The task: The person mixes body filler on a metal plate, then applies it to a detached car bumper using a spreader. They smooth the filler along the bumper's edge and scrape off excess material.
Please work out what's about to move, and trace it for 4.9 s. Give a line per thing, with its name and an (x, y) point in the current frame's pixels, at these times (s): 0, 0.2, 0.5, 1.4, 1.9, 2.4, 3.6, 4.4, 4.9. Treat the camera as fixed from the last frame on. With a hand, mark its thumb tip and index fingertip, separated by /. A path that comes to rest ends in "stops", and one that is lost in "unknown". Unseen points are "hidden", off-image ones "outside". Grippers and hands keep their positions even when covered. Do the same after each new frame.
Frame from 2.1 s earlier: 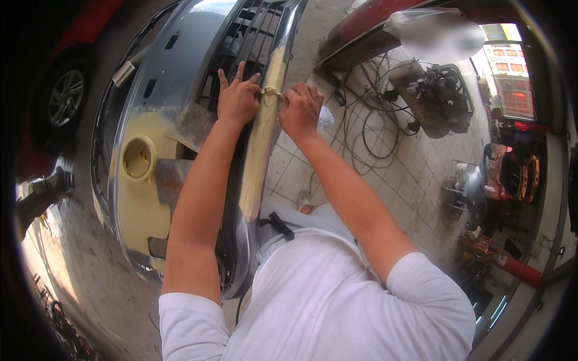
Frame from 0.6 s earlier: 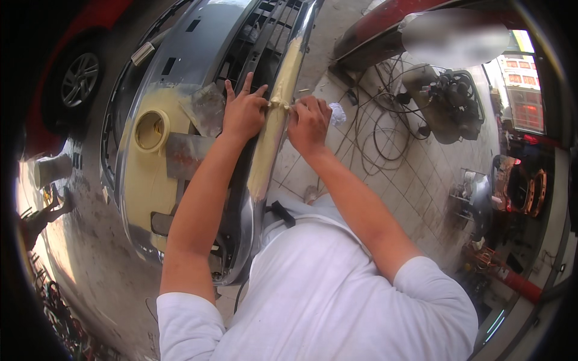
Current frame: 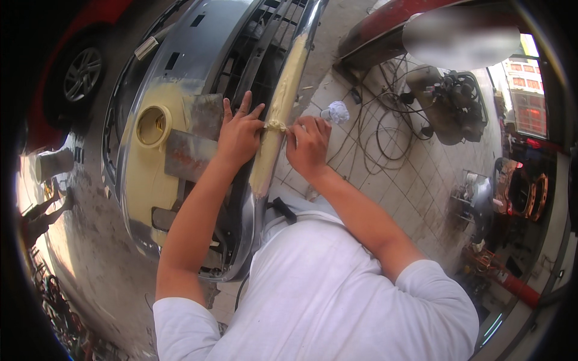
filler-coated strip of tape: (275, 126) (272, 137) (267, 153) (274, 161) (292, 63) (287, 72) (298, 47) (296, 56) (297, 54)
left hand: (259, 129)/(263, 128) (256, 138)/(261, 137) (252, 155)/(256, 153) (247, 164)/(251, 166) (273, 63)/(272, 63) (270, 66)/(266, 63) (278, 48)/(283, 46) (278, 57)/(283, 57) (279, 54)/(281, 55)
right hand: (290, 134)/(291, 133) (287, 145)/(289, 144) (282, 161)/(284, 160) (297, 165)/(296, 163) (306, 69)/(308, 70) (300, 77)/(304, 80) (317, 54)/(311, 51) (313, 62)/(310, 58) (310, 57)/(313, 58)

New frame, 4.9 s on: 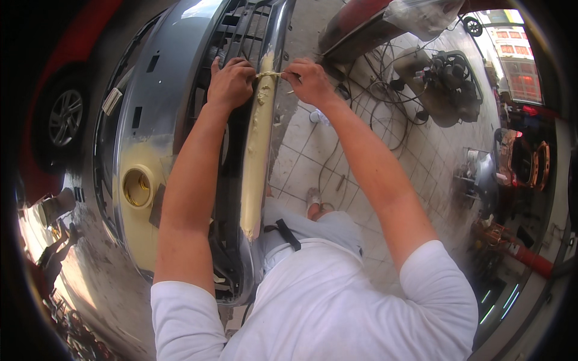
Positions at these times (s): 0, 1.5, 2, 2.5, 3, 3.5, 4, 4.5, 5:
filler-coated strip of tape: (267, 74) (264, 95) (265, 103) (264, 112) (262, 123) (262, 135) (259, 150) (256, 168) (255, 190)
left hand: (248, 78)/(251, 77) (246, 101)/(251, 99) (246, 108)/(248, 108) (244, 117)/(247, 117) (242, 127)/(245, 128) (241, 142)/(243, 141) (239, 155)/(241, 153) (239, 172)/(240, 171) (238, 195)/(239, 193)
right hand: (283, 76)/(286, 75) (279, 98)/(282, 99) (279, 107)/(283, 108) (279, 117)/(282, 119) (278, 128)/(281, 130) (277, 142)/(281, 144) (276, 158)/(279, 159) (275, 176)/(277, 177) (274, 195)/(276, 197)

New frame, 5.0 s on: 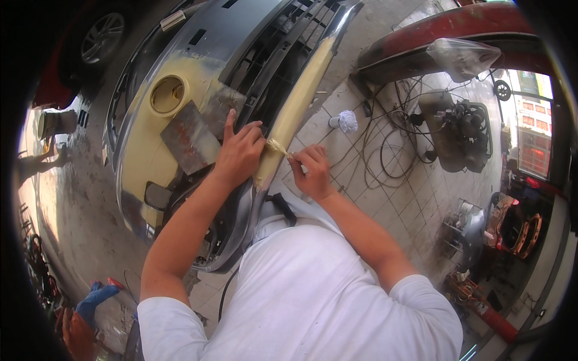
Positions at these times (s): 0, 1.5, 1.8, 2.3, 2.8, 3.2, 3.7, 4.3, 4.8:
filler-coated strip of tape: (276, 146) (300, 214) (324, 193) hidden hidden hidden hidden hidden hidden
large rust-stained metal plate: (191, 138) (191, 138) (191, 138) (191, 138) (191, 138) (193, 137) (214, 161) (373, 131) (360, 154)
small gray metal spreader: (223, 107) (223, 107) (223, 107) (223, 107) (223, 107) (225, 102) (307, 100) (404, 156) (404, 67)
left hand: (259, 145)/(259, 145) (278, 228)/(281, 224) (298, 210)/(299, 206) (290, 235)/(287, 234) (220, 241)/(210, 238) (196, 162)/(181, 172) (218, 190)/(204, 163) (363, 140)/(360, 124) (352, 162)/(341, 150)
right hand: (292, 159)/(295, 160) (320, 207)/(320, 207) (343, 185)/(340, 183) (343, 126)/(336, 117) (300, 93)/(298, 81) (230, 110)/(235, 77) (328, 100)/(336, 83) (389, 162)/(408, 154) (416, 77)/(398, 63)

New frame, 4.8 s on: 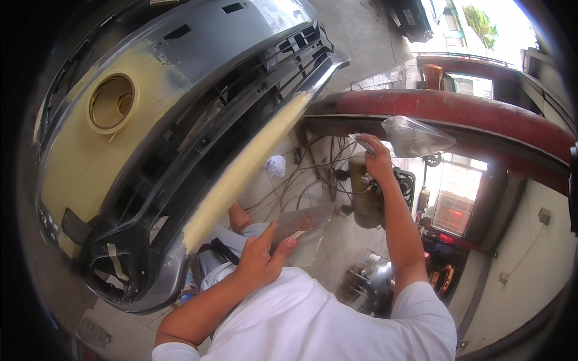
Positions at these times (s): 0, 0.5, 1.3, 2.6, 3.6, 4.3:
large rust-stained metal plate: (302, 233) (277, 231) (318, 218) (245, 281) (182, 300) (163, 299)
small gray metal spreader: (363, 144) (324, 70) hidden (179, 231) (189, 218) (217, 290)
left hand: (294, 243)/(281, 222) (271, 237)/(261, 225) (306, 226)/(302, 208) (234, 292)/(235, 279) (173, 304)/(172, 285) (150, 302)/(147, 281)
right hand: (369, 155)/(359, 137) (329, 83)/(313, 80) (318, 233)/(318, 218) (213, 222)/(201, 217) (216, 208)/(199, 203) (231, 291)/(213, 288)

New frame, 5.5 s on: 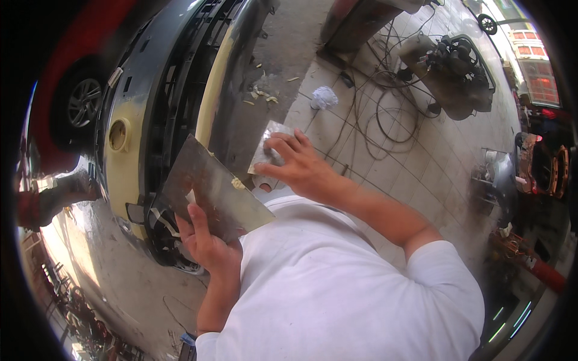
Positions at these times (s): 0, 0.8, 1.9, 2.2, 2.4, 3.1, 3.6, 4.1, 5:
large rust-stained metal plate: (214, 192) (176, 238) (177, 238) (175, 237) (177, 240) stops
small gray metal spreader: (273, 151) (264, 137) (229, 108) (227, 100) (234, 109) (226, 109) (231, 97) (234, 104) (228, 106)
left hand: (185, 205)/(187, 186) (162, 246)/(155, 243) (163, 245)/(159, 236) (163, 245)/(160, 236) (163, 247)/(160, 238) (164, 246)/(160, 237) stops
right hand: (274, 180)/(257, 169) (290, 117)/(258, 121) (226, 135)/(218, 120) (223, 127)/(217, 110) (229, 134)/(222, 118) (224, 137)/(215, 123) (233, 122)/(220, 111) (239, 131)/(225, 120) (234, 132)/(220, 123)

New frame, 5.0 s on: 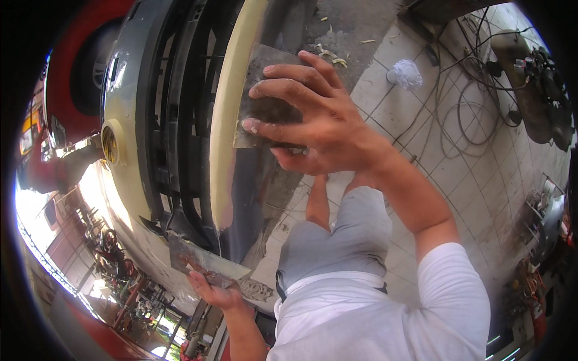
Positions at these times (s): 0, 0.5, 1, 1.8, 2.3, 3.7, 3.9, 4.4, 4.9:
large rust-stained metal plate: (206, 260) (204, 261) (202, 261) (198, 260) (274, 224) outside outside outside outside
small gray metal spreader: (271, 99) (275, 93) (281, 78) (279, 81) (362, 210) (459, 75) (431, 15) outside outside
left hand: (191, 274)/(187, 260) (189, 274)/(186, 258) (187, 275)/(183, 257) (185, 275)/(180, 258) (249, 251)/(235, 219) outside outside outside outside
right hand: (281, 147)/(255, 136) (280, 143)/(253, 129) (285, 124)/(261, 99) (262, 132)/(253, 104) (357, 256)/(346, 239) (479, 73)/(437, 51) (453, 8)/outside outside outside

